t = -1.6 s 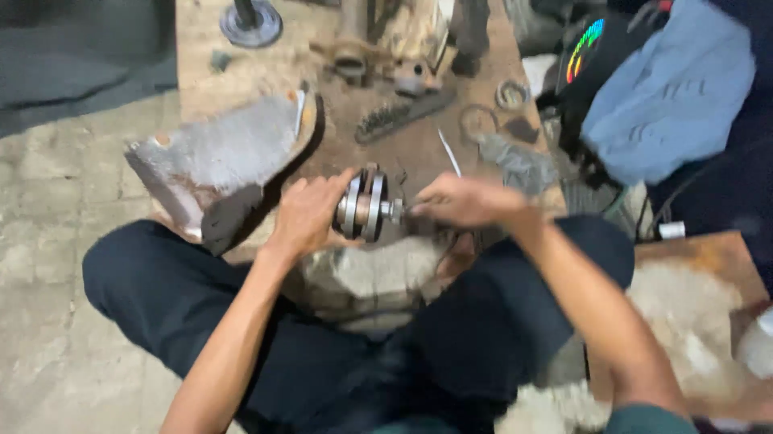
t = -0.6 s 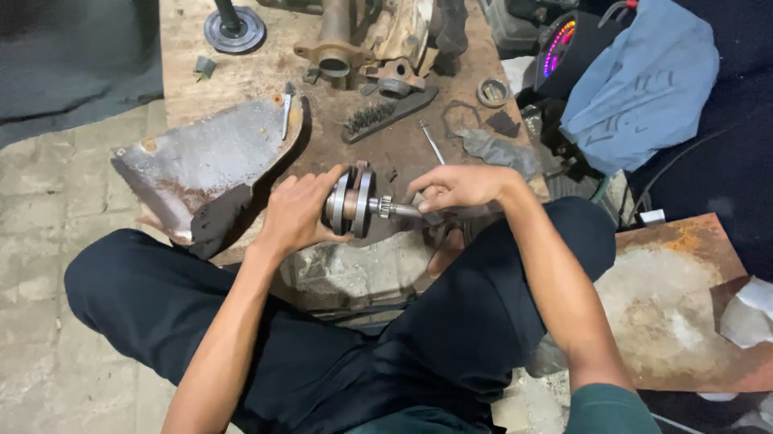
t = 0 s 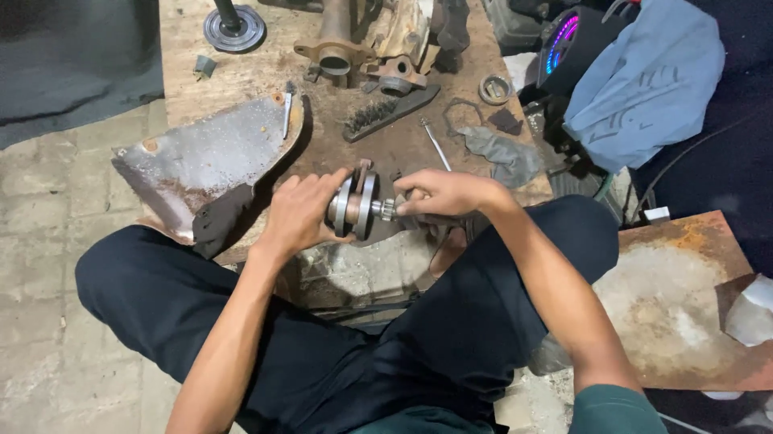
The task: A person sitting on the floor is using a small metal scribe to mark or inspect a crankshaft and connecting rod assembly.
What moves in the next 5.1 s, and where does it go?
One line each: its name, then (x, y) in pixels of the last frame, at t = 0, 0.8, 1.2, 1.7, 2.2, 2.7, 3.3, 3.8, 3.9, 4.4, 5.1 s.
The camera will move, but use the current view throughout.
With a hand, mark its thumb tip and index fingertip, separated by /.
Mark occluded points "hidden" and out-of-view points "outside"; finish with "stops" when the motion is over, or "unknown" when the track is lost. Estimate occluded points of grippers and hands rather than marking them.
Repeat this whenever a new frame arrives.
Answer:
small piece of grey sandpaper: (405, 210) (404, 199) (407, 204) (427, 198) (411, 198) (402, 201) (422, 202) (456, 145) (456, 160) (422, 201) (422, 196)
right hand: (405, 206)/(390, 199) (407, 203)/(385, 190) (411, 198)/(393, 175) (429, 203)/(410, 174) (420, 204)/(398, 171) (406, 203)/(387, 172) (421, 199)/(401, 174) (462, 134)/(460, 140) (458, 159)/(454, 155) (420, 206)/(419, 187) (430, 199)/(417, 181)

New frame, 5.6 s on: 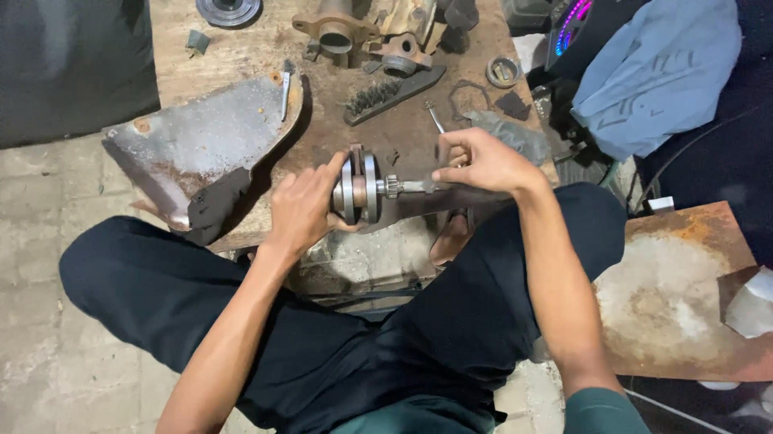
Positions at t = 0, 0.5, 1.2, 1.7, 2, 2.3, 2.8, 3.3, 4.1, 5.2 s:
small piece of grey sandpaper: (432, 181) (419, 189) (430, 191) (412, 182) (425, 186) (430, 184) (411, 185) (426, 187) (432, 190) (438, 188)
right hand: (440, 174)/(437, 167) (425, 193)/(427, 184) (436, 188)/(420, 161) (414, 184)/(399, 168) (428, 189)/(400, 159) (437, 180)/(410, 162) (419, 186)/(401, 178) (431, 192)/(416, 189) (438, 188)/(435, 191) (447, 191)/(432, 182)

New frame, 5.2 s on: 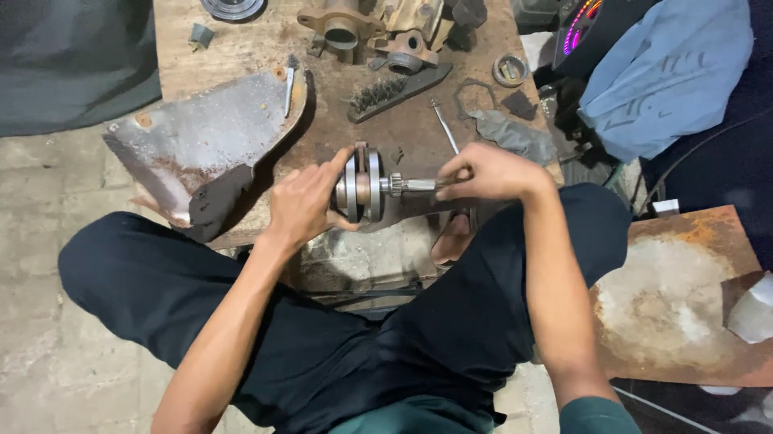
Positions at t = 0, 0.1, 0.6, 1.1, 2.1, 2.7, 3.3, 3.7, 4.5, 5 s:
small piece of grey sandpaper: (441, 190) (436, 190) (415, 189) (441, 192) (419, 189) (415, 192) (413, 180) (442, 189) (442, 181) (454, 163)
left hand: (360, 228)/(349, 146) (361, 229)/(351, 145) (358, 230)/(353, 150) (361, 228)/(349, 149) (358, 234)/(352, 151) (354, 236)/(355, 155) (359, 236)/(353, 157) (348, 230)/(347, 152) (367, 233)/(342, 163) (372, 211)/(337, 145)
right hand: (450, 194)/(435, 184) (436, 195)/(427, 185) (422, 196)/(409, 187) (446, 194)/(461, 196) (423, 194)/(429, 194) (419, 200)/(420, 201) (420, 185)/(425, 188) (445, 185)/(429, 172) (441, 184)/(432, 168) (457, 154)/(458, 158)

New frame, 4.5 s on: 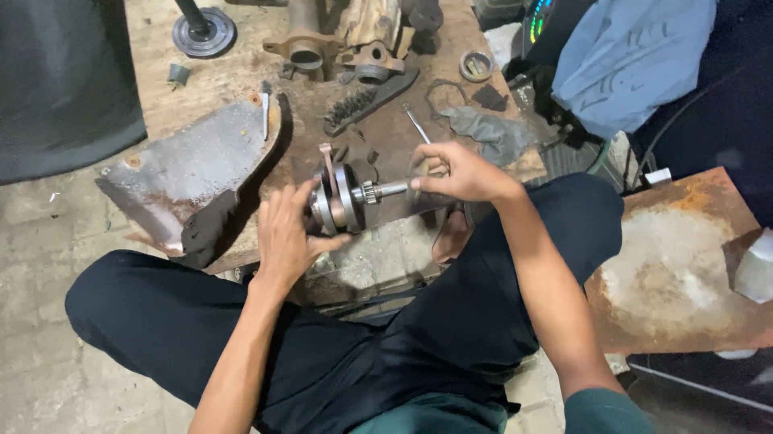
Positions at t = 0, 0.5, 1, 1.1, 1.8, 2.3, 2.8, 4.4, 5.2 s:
small piece of grey sandpaper: (419, 180) (428, 161) (424, 171) (421, 176) (396, 186) (393, 186) (407, 185) (401, 191) (385, 189)
left hand: (353, 240)/(317, 176) (353, 218)/(311, 158) (360, 236)/(311, 157) (358, 237)/(313, 159) stops
right hand: (418, 183)/(408, 168) (429, 152)/(431, 155) (424, 164)/(425, 156) (422, 172)/(424, 164) (402, 189)/(397, 174) (396, 184)/(389, 171) (417, 184)/(416, 176) (398, 194)/(398, 184) (393, 199)/(383, 196)

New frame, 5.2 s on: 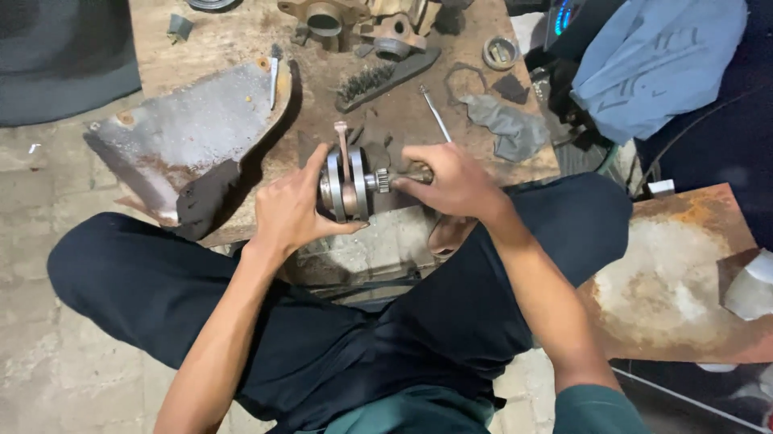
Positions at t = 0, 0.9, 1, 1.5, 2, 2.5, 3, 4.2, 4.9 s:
small piece of grey sandpaper: (399, 178) (400, 178) (398, 178) (423, 175) (402, 183) (406, 170) (420, 169) stops
right hand: (406, 189)/(396, 185) (404, 173)/(418, 178) (400, 179)/(408, 179) (423, 176)/(420, 176) (398, 190)/(397, 183) (415, 176)/(409, 176) (427, 172)/(431, 170) (422, 173)/(430, 162) (418, 175)/(417, 172)

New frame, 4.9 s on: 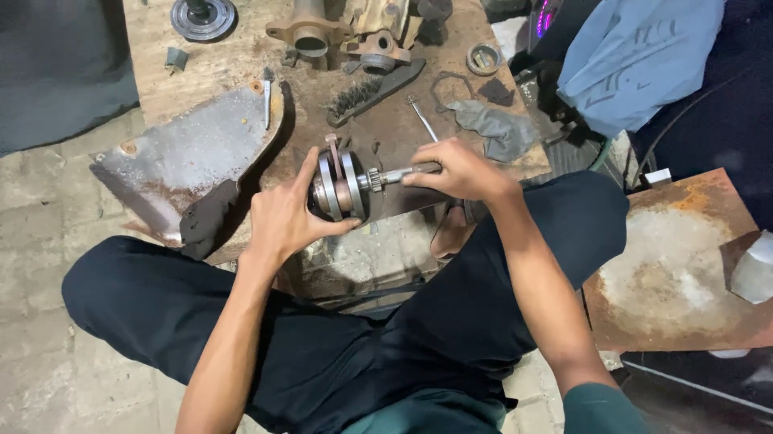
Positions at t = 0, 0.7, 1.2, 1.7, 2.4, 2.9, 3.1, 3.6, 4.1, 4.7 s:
small piece of grey sandpaper: (408, 176) (411, 171) (394, 177) (458, 133) (424, 160) (403, 176) (393, 183) (400, 175) (394, 184) (386, 180)
right hand: (408, 178)/(408, 176) (408, 175)/(407, 175) (398, 176)/(404, 181) (460, 123)/(451, 144) (429, 149)/(420, 159) (400, 174)/(414, 169) (392, 181)/(406, 172) (396, 178)/(416, 169) (390, 181)/(398, 169) (377, 179)/(403, 171)

